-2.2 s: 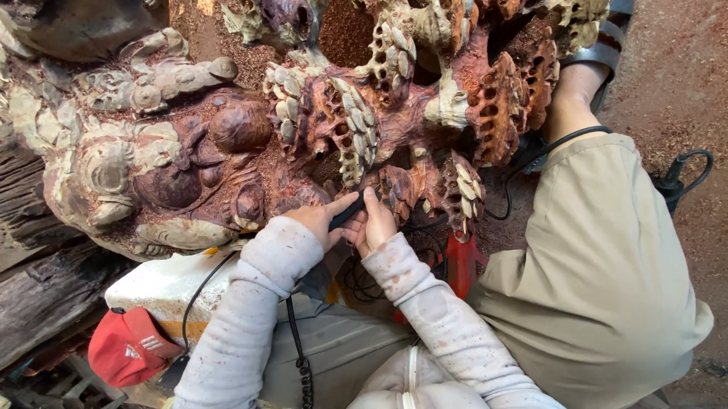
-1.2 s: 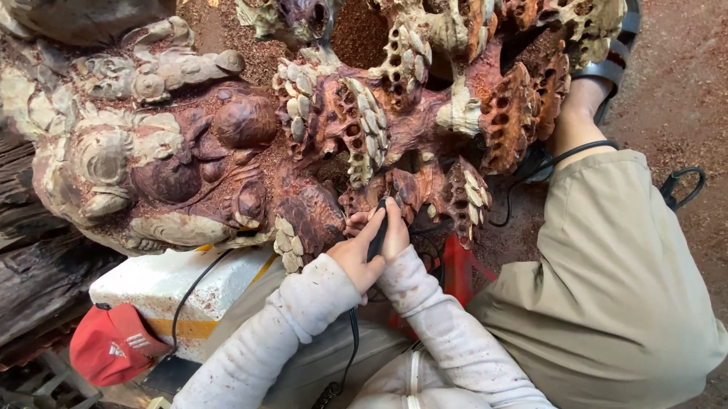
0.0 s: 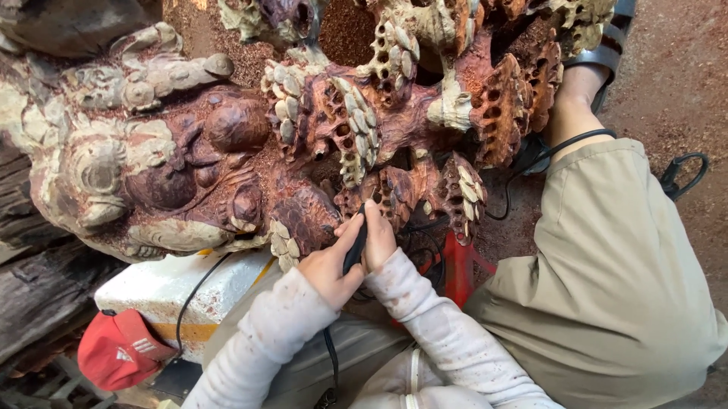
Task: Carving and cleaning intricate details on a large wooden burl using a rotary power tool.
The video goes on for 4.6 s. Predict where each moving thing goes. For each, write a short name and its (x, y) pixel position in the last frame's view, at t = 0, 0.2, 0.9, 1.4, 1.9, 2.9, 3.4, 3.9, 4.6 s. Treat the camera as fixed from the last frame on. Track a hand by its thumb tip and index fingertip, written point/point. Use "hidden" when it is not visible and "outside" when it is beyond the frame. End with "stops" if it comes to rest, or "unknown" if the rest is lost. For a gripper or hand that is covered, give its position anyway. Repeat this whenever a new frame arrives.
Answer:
black rotary carving tool: (356, 241) (360, 249) (371, 234) (371, 234) (374, 226) (375, 230) (375, 229) (375, 227) (369, 236)
left hand: (364, 271)/(364, 215) (372, 275)/(362, 221) (375, 255)/(370, 209) (371, 260)/(371, 213) (374, 248)/(372, 202) (377, 250)/(371, 204) (374, 250)/(371, 205) (367, 249)/(365, 204) (368, 257)/(368, 212)
right hand: (359, 200)/(341, 223) (353, 206)/(344, 226) (372, 196)/(359, 220) (375, 199)/(360, 222) (378, 189)/(362, 213) (374, 194)/(364, 217) (375, 193)/(362, 216) (379, 192)/(376, 212) (373, 200)/(366, 219)

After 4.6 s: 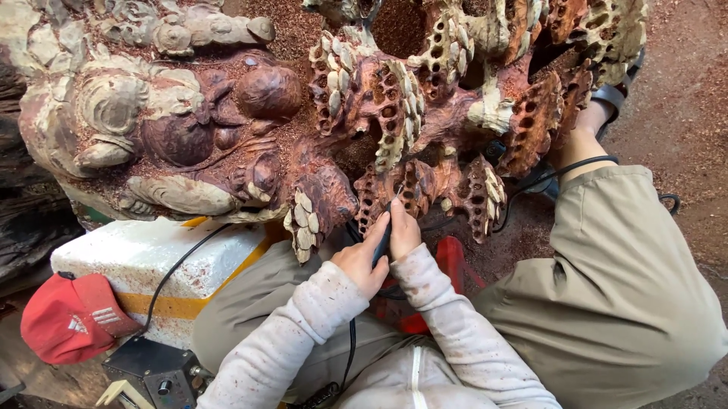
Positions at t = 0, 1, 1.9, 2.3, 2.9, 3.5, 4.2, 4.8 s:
right hand: (389, 201)/(376, 219) (384, 197)/(370, 217) (388, 198)/(369, 220) (389, 198)/(368, 220) (389, 198)/(367, 221) (390, 198)/(368, 219) (390, 193)/(367, 215) (381, 192)/(361, 214)

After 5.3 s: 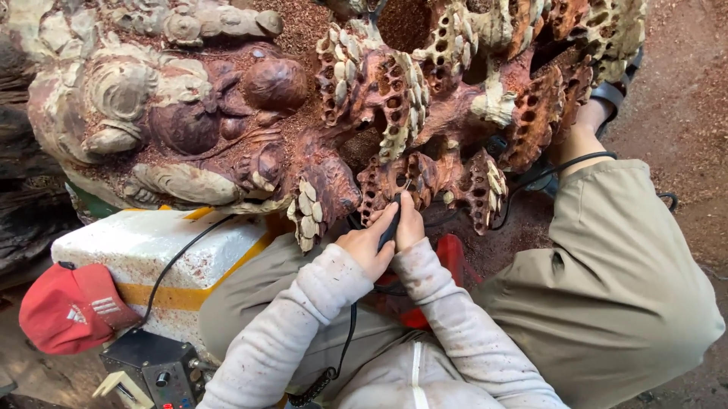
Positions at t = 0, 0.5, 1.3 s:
black rotary carving tool: (390, 226) (375, 227) (380, 219)
left hand: (392, 246)/(395, 204) (374, 246)/(386, 205) (373, 237)/(389, 199)
right hand: (391, 187)/(374, 211) (398, 194)/(386, 207) (408, 191)/(393, 205)

